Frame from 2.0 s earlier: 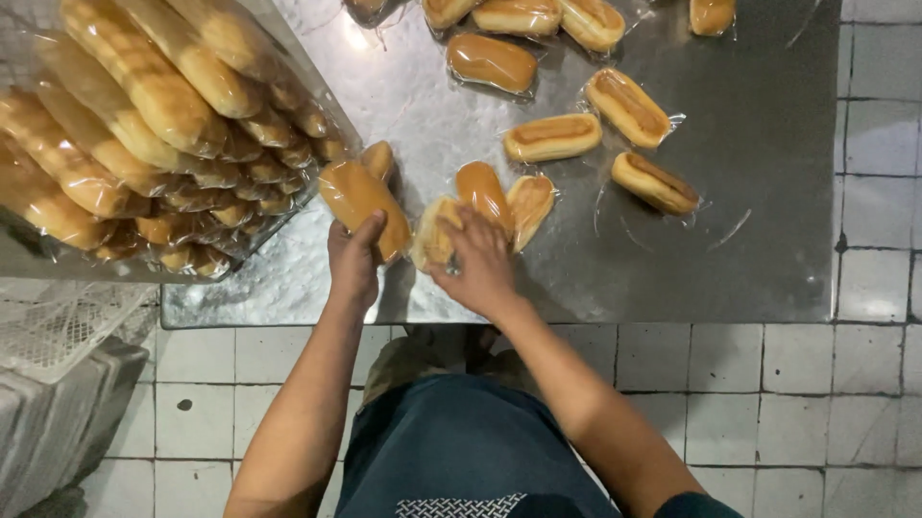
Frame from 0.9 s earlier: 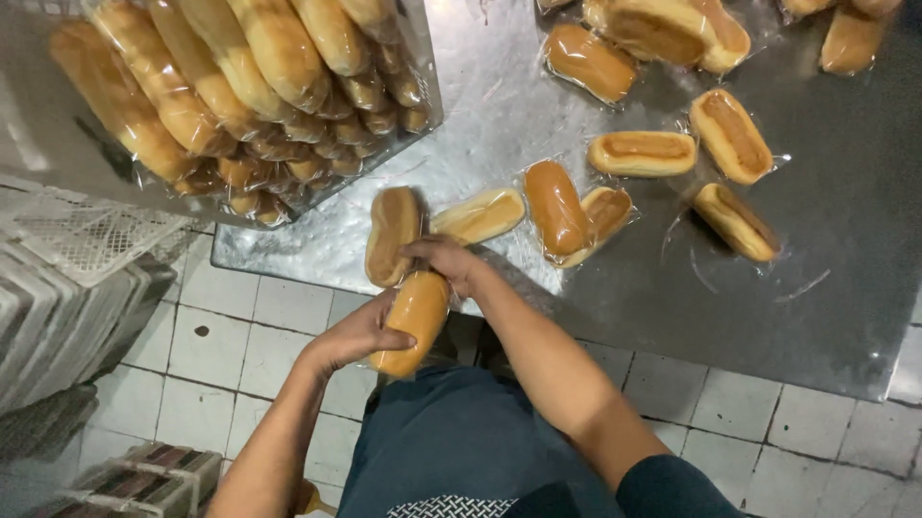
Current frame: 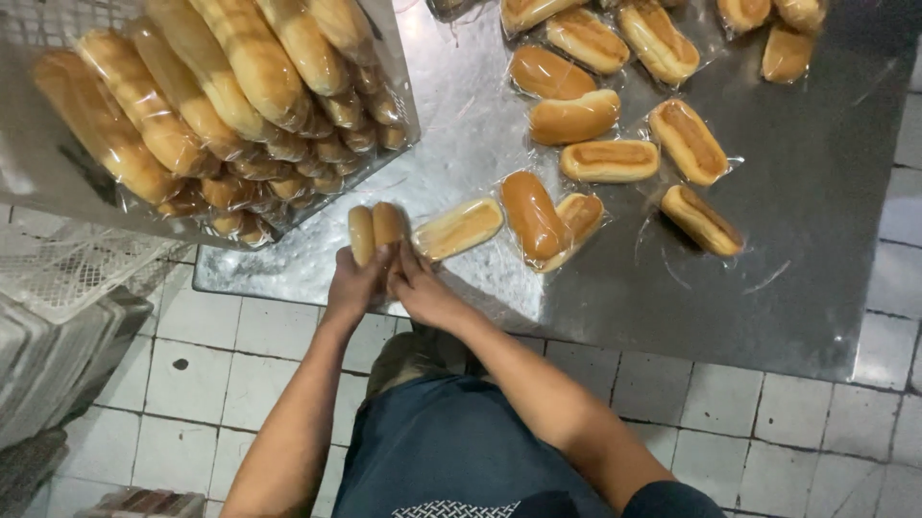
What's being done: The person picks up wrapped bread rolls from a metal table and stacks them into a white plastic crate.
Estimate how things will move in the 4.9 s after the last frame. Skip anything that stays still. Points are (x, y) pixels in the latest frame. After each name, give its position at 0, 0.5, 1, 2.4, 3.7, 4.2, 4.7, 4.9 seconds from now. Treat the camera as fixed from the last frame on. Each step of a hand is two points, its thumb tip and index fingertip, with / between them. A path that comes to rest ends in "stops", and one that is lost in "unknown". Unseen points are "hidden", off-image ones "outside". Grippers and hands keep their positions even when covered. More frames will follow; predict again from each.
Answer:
wrapped bread roll: (362, 236) (358, 235) (370, 218) (420, 199) (4, 54) outside hidden hidden
wrapped bread roll: (388, 233) (389, 248) (401, 233) (443, 215) (77, 54) (55, 56) hidden hidden
pale wrapped bread roll: (458, 229) (441, 218) (462, 225) (466, 221) (151, 48) (163, 106) stops
wrapped bread roll: (532, 214) (532, 214) (532, 214) (492, 219) outside (185, 43) stops
wrapped bread roll: (575, 226) (575, 226) (575, 226) (575, 226) (575, 226) (575, 226) (599, 233) (602, 235)
left hand: (393, 248)/(361, 249) (397, 256)/(346, 245) (411, 237)/(362, 227) (470, 223)/(413, 199) (80, 96)/(33, 45) (289, 194)/(275, 161) (579, 278)/(569, 213) (577, 273)/(563, 219)
right hand: (390, 277)/(397, 242) (459, 237)/(456, 217) (456, 254)/(480, 216) (479, 227)/(507, 210) (138, 20)/outside (282, 119)/(286, 64) (703, 244)/(738, 211) (692, 248)/(708, 233)

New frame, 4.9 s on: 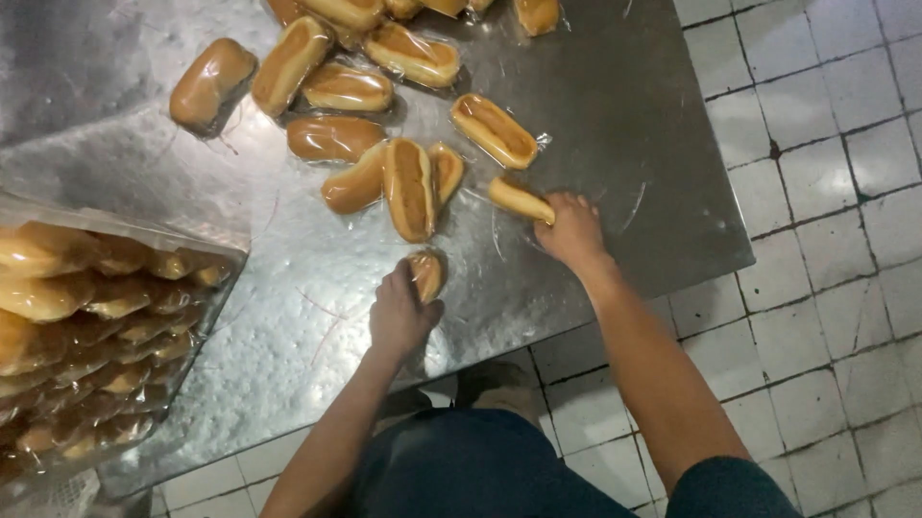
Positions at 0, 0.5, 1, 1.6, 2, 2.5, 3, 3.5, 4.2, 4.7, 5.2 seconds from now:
wrapped bread roll: (424, 276) (279, 314) stops
wrapped bread roll: (521, 200) (410, 280) (390, 298) (344, 313) (366, 315) (388, 319) (373, 378) (411, 359) (398, 351) (390, 299) (419, 324)
left hand: (438, 309)/(402, 266) (435, 274)/(413, 260) (318, 266)/(323, 230) (291, 260)/(302, 252) (336, 264)/(342, 256) (374, 279)/(382, 269) (381, 353)/(393, 351) (274, 406)/(359, 258) (341, 275)/(370, 284) (341, 274)/(357, 278) (415, 352)/(402, 350)
right hand: (538, 225)/(548, 202) (435, 334)/(441, 296) (384, 311)/(387, 277) (397, 265)/(421, 229) (380, 284)/(379, 278) (396, 262)/(395, 261) (417, 330)/(394, 283) (397, 313)/(403, 306) (404, 273)/(408, 278) (401, 253)/(409, 257) (432, 336)/(458, 324)

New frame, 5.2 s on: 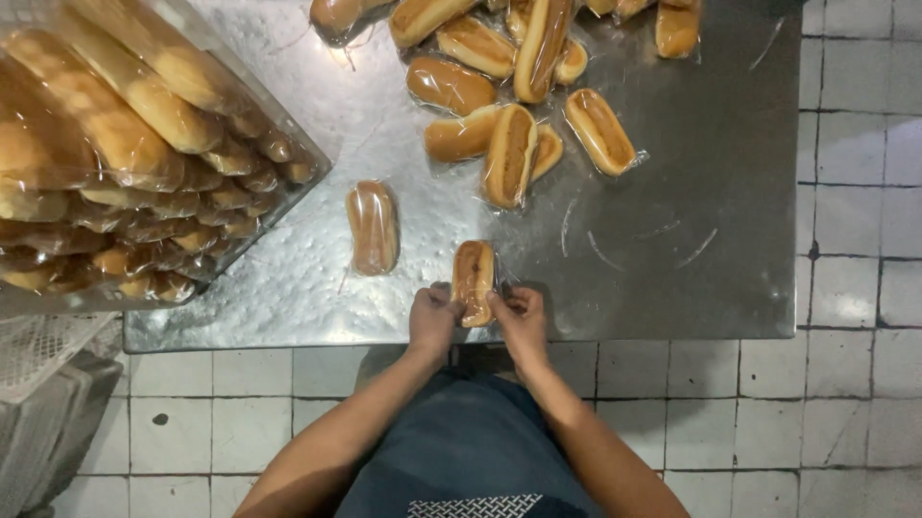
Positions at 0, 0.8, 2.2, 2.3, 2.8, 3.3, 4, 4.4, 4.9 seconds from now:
wrapped bread roll: (372, 226) (278, 261) (366, 220) (366, 220) (348, 224) (257, 222) outside outside (6, 46)
wrapped bread roll: (473, 282) (364, 226) (392, 230) (393, 229) (384, 235) (309, 227) outside outside (37, 35)
wrapped bread roll: (509, 155) (509, 155) (438, 236) (430, 248) (415, 250) (343, 241) outside outside outside
left hand: (461, 306)/(448, 300) (317, 269)/(310, 267) (411, 241)/(362, 239) (414, 239)/(365, 237) (398, 233)/(348, 226) (330, 244)/(273, 225) (1, 32)/(23, 68) outside/(1, 89) (77, 68)/(19, 48)
right hand: (487, 295)/(508, 295) (362, 252)/(398, 239) (461, 244)/(486, 220) (423, 264)/(464, 222) (412, 263)/(439, 226) (344, 270)/(369, 210) (47, 30)/outside (66, 104)/(60, 16) (86, 86)/(81, 60)

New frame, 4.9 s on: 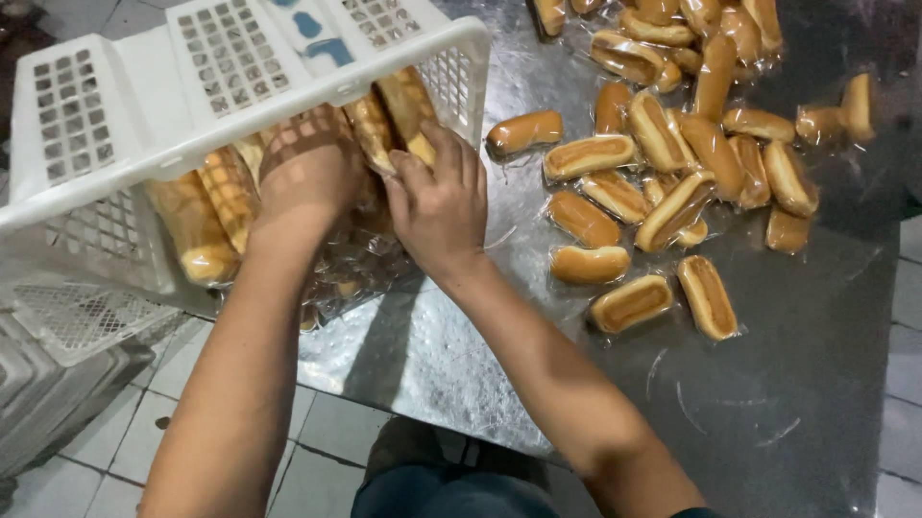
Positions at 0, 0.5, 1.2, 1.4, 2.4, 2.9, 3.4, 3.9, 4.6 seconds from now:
wrapped bread roll: (320, 121) (345, 150) (345, 150) (345, 150) (345, 150) hidden hidden hidden hidden
wrapped bread roll: (369, 129) (400, 151) (400, 151) (400, 151) (400, 151) hidden hidden hidden hidden
wrapped bread roll: (411, 112) (474, 160) (474, 160) (474, 160) (474, 160) hidden hidden hidden hidden
wrapped bread roll: (631, 304) (631, 304) (631, 304) (650, 297) (422, 320) (138, 207) (197, 215) stops
wrapped bread roll: (707, 296) (707, 296) (707, 296) (713, 288) (658, 329) (564, 333) (564, 333) (580, 329) (310, 191)
wrapped bread roll: (589, 265) (589, 265) (589, 265) (589, 265) (589, 265) (589, 265) (589, 265) (583, 275) (445, 178)
left hand: (360, 148)/(325, 123) (399, 250)/(385, 219) (558, 343)/(551, 305) (629, 344)/(644, 297) (407, 373)/(389, 308) (195, 196)/(163, 160) (372, 301)/(364, 273) (558, 358)/(559, 314) (362, 218)/(300, 151)
right hand: (388, 173)/(396, 157) (484, 258)/(500, 217) (677, 380)/(688, 367) (702, 331)/(733, 302) (634, 355)/(667, 325) (286, 209)/(294, 132) (429, 282)/(437, 239) (593, 305)/(607, 268) (464, 235)/(488, 177)

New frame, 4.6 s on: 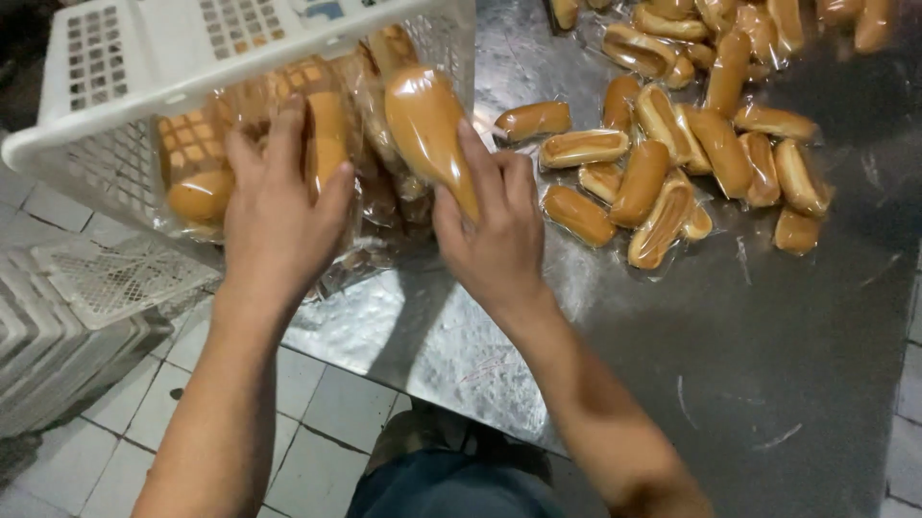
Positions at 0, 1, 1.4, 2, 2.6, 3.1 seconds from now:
white plastic crate: (252, 129) (252, 129) (252, 129) (252, 129) (280, 136) (275, 143)
wrapped bread roll: (194, 165) (194, 165) (194, 165) (194, 165) (194, 165) (213, 139)
wrapped bread roll: (303, 137) (298, 111) (298, 111) (298, 111) (298, 111) (291, 77)
wrapped bread roll: (429, 132) (412, 77) (412, 77) (412, 77) (412, 77) (426, 73)
wrapped bread roll: (578, 214) (581, 211) (557, 268) (308, 131) (326, 112) (349, 98)
left hand: (349, 163)/(296, 100) (453, 274)/(442, 229) (414, 299)/(397, 259) (191, 255)/(88, 236) (223, 262)/(174, 242) (232, 266)/(241, 272)
right hand: (448, 191)/(468, 130) (578, 247)/(597, 214) (556, 297)/(579, 273) (285, 166)/(316, 97) (289, 174)/(336, 115) (467, 188)/(463, 185)

